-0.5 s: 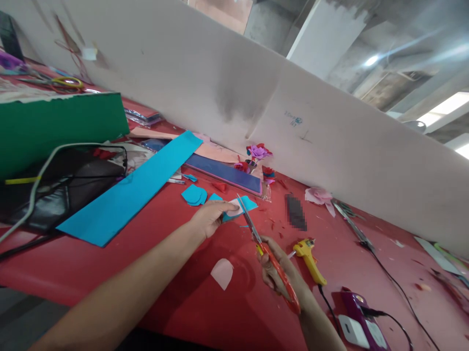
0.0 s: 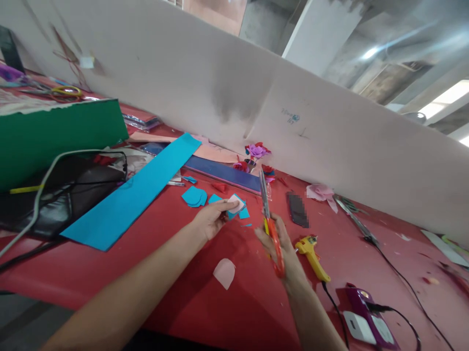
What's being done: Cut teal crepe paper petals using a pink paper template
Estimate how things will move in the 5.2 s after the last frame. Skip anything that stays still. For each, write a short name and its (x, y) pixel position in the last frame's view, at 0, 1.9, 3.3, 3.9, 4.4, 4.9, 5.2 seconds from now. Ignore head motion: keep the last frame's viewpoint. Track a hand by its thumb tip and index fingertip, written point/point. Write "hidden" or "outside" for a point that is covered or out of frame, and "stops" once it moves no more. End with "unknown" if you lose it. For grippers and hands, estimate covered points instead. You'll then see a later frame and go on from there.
scissors with orange and yellow handles: hidden (261, 225) (259, 228) (263, 233) (265, 235) stops
pink petal template with teal crepe paper: (234, 205) (243, 186) (231, 188) (238, 198) (234, 198) (235, 204) (236, 205)
left hand: (241, 204)/(234, 205) (242, 190)/(242, 187) (230, 188)/(228, 185) (240, 198)/(229, 199) (235, 198)/(226, 196) (236, 205)/(231, 202) (238, 205)/(232, 203)

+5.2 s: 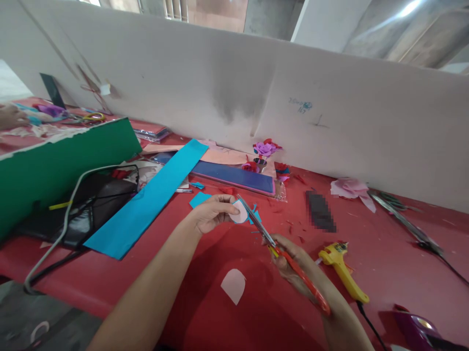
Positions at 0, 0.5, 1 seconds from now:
scissors with orange and yellow handles: (275, 246) (280, 236) (288, 231)
pink petal template with teal crepe paper: (239, 212) (243, 206) (263, 234)
left hand: (241, 212)/(234, 209) (244, 207)/(240, 205) (265, 235)/(265, 223)
right hand: (273, 255)/(264, 248) (279, 236)/(270, 233) (274, 238)/(276, 226)

